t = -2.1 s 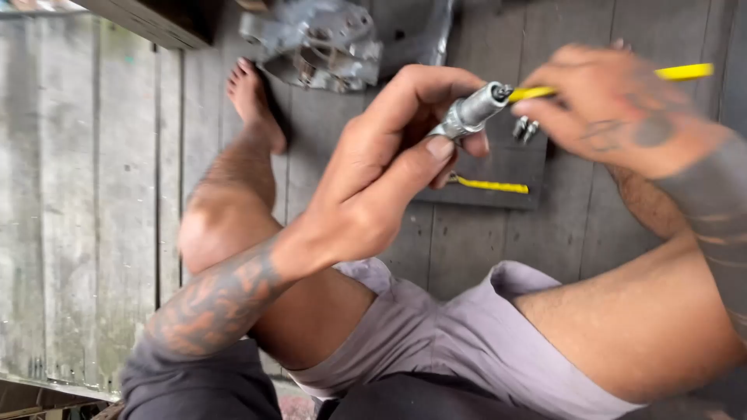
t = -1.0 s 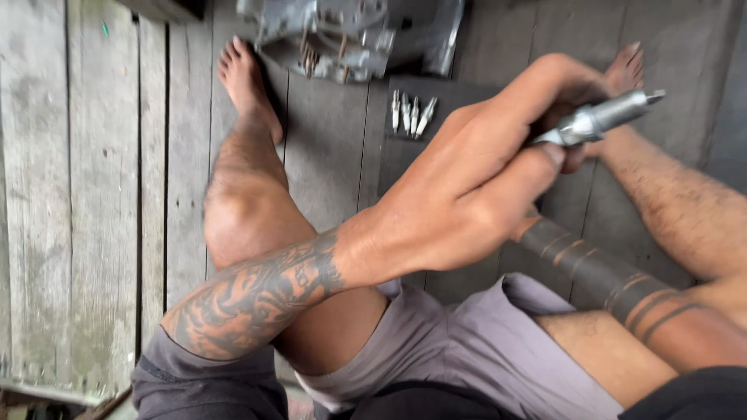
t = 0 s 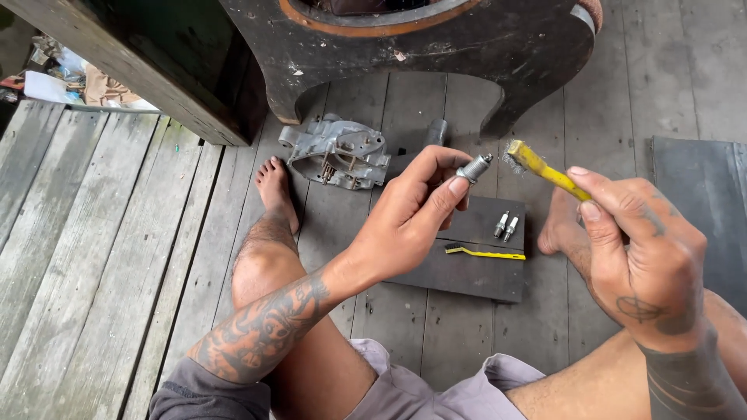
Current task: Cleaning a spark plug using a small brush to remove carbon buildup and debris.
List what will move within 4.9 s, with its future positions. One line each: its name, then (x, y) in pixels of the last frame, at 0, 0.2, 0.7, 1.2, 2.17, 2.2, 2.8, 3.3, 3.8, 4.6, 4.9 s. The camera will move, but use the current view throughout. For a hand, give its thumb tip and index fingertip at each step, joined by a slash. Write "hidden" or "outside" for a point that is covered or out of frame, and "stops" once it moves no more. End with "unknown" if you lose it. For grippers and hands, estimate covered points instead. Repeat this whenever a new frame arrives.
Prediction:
spark plug: (472, 171) (478, 174) (481, 175) (487, 177) (490, 179) (489, 178) (495, 191) (494, 203) stops
yellow steel wire brush: (564, 182) (558, 184) (553, 190) (556, 197) (575, 198) (575, 197) (610, 193) (608, 212) (573, 224) stops
left hand: (461, 186)/(472, 172) (464, 188)/(477, 176) (467, 187)/(484, 178) (473, 193)/(487, 177) (478, 191)/(494, 181) (478, 191)/(494, 181) (480, 203)/(495, 194) (481, 218)/(496, 199) (482, 217)/(497, 201) (484, 204)/(493, 195) (484, 213)/(495, 200)
right hand: (592, 204)/(578, 175) (584, 207)/(574, 178) (581, 213)/(573, 185) (576, 221)/(559, 191) (585, 203)/(573, 194) (584, 201)/(572, 195) (616, 198)/(620, 199) (610, 229)/(614, 206) (566, 238)/(574, 220) (564, 233)/(564, 212) (568, 243)/(565, 210)

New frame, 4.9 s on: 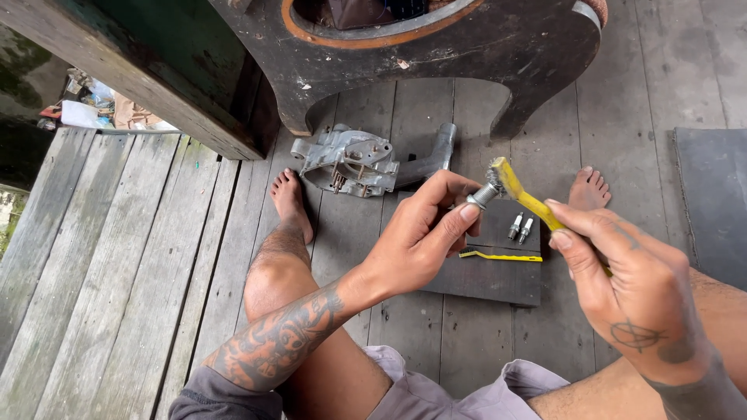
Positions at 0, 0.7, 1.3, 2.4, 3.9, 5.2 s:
spark plug: (482, 196) (487, 190) (481, 204) (492, 227) (484, 225) (404, 63)
yellow steel wire brush: (545, 213) (537, 215) (630, 182) (570, 226) (592, 201) (504, 230)
left hand: (471, 212)/(483, 198) (479, 208)/(486, 187) (467, 210)/(484, 205) (477, 235)/(497, 225) (477, 240)/(497, 219) (400, 69)/(409, 55)
right hand: (561, 238)/(555, 205) (558, 239)/(552, 207) (635, 207)/(650, 180) (557, 233)/(554, 230) (587, 204)/(584, 200) (561, 117)/(576, 130)

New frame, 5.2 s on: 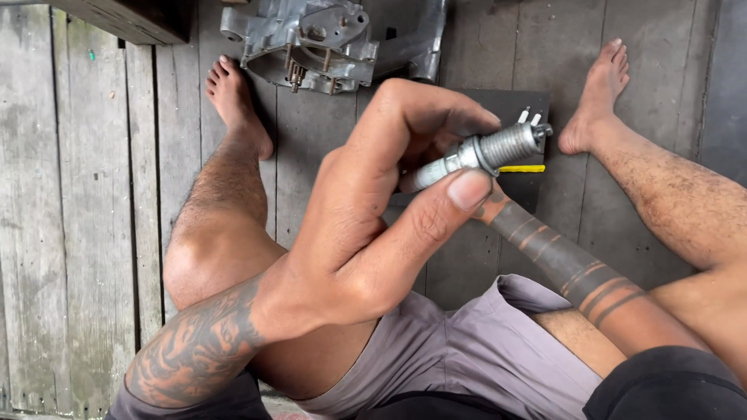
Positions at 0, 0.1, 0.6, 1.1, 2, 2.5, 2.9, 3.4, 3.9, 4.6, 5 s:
spark plug: (479, 154) (483, 164) (603, 221) (471, 240) (525, 293) (547, 319) (551, 322) (558, 322) (552, 329) (575, 366) (576, 371)
yellow brush with black bristles: (517, 169) (517, 169) (490, 180) (450, 156) (614, 126) (672, 73) (641, 119) (665, 84) (634, 122) (686, 79) (687, 97)
yellow steel wire brush: (511, 190) (506, 187) (485, 199) (454, 217) stops
left hand: (475, 183)/(485, 124) (477, 195)/(489, 130) (576, 263)/(593, 188) (434, 275)/(464, 236) (511, 311)/(524, 288) (529, 335)/(544, 318) (541, 345)/(552, 317) (554, 346)/(557, 316) (534, 349)/(559, 302) (556, 387)/(573, 348) (560, 395)/(572, 353)
right hand: (613, 45)/(617, 51) (624, 48)/(629, 57) (516, 200)/(506, 178) (471, 170)/(473, 167) (705, 309)/(692, 297) (703, 230)/(744, 214) (697, 274)/(736, 271) (737, 233)/outside (681, 318)/(709, 303) (733, 271)/(740, 259) outside/(721, 297)

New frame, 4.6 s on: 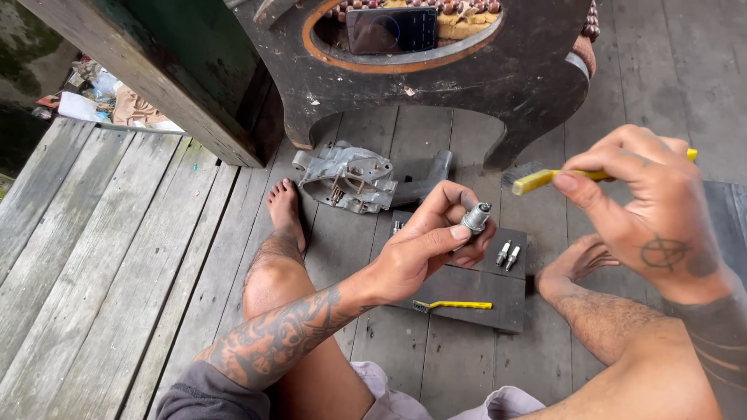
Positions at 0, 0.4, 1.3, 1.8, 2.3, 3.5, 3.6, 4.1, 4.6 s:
spark plug: (474, 220) (474, 223) (474, 232) (473, 230) (472, 233) (474, 235) (477, 235) (465, 237) (467, 235)
yellow brush with black bristles: (598, 175) (600, 184) (606, 192) (603, 193) (600, 191) (614, 193) (589, 214) (611, 194) (592, 194)
left hand: (462, 230)/(475, 213) (464, 235)/(474, 217) (467, 247)/(475, 222) (461, 237)/(474, 222) (457, 232)/(477, 225) (459, 225)/(486, 230) (462, 226)/(492, 227) (450, 233)/(478, 233) (459, 221)/(489, 237)
right hand: (557, 184)/(563, 183) (564, 196)/(556, 201) (570, 204)/(569, 205) (559, 206)/(566, 208) (555, 200)/(563, 204) (574, 201)/(574, 195) (555, 228)/(550, 216) (571, 204)/(574, 200) (547, 205)/(550, 204)

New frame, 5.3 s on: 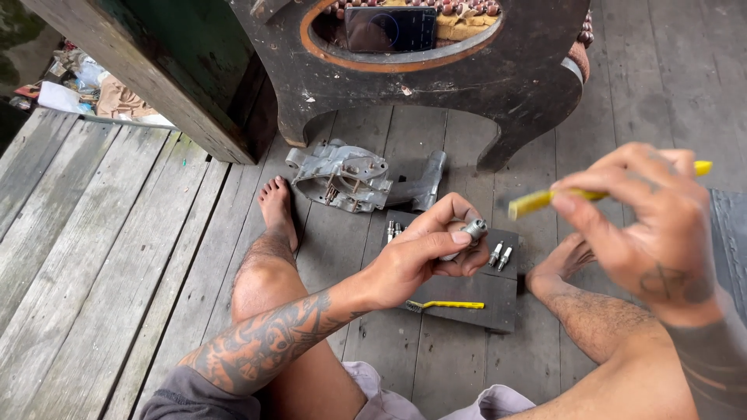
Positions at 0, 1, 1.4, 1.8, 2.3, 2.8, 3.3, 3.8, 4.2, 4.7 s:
yellow brush with black bristles: (601, 192) (581, 207) (599, 191) (579, 218) (586, 196) (583, 196) (572, 213) (588, 201) (565, 212) (574, 206)
left hand: (462, 238)/(472, 236) (459, 230)/(481, 238) (462, 227)/(484, 242) (461, 228)/(486, 247) (454, 221)/(484, 246) (450, 217)/(482, 234) (461, 232)/(471, 235) (460, 221)/(482, 246) (455, 215)/(472, 231) (455, 218)/(469, 231)
right hand: (555, 202)/(557, 194) (540, 222)/(540, 216) (554, 201)/(560, 195) (538, 231)/(540, 222) (542, 205)/(548, 202) (535, 205)/(545, 202) (531, 228)/(534, 221) (544, 216)/(550, 212) (531, 228)/(532, 219) (535, 221)/(533, 213)

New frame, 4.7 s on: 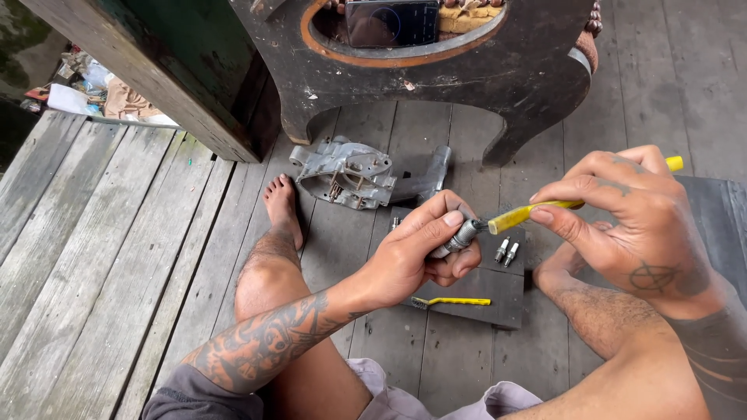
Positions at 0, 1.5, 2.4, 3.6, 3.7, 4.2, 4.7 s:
spark plug: (458, 238) (454, 230) (451, 224) (454, 228) stops
yellow brush with black bristles: (578, 203) (579, 181) (562, 190) (568, 196) (577, 188) (559, 203) (568, 198)
left hand: (454, 216)/(469, 229) (448, 205)/(455, 223) (445, 201)/(451, 219) (448, 206)/(456, 219) (447, 205)/(454, 219) (450, 210)/(458, 222) (445, 209)/(453, 225)
right hand: (537, 219)/(535, 210) (542, 172)/(560, 169) (524, 191)/(534, 183) (527, 194)/(539, 191) (537, 181)/(552, 178) (528, 200)/(538, 197) (529, 199)/(537, 200)

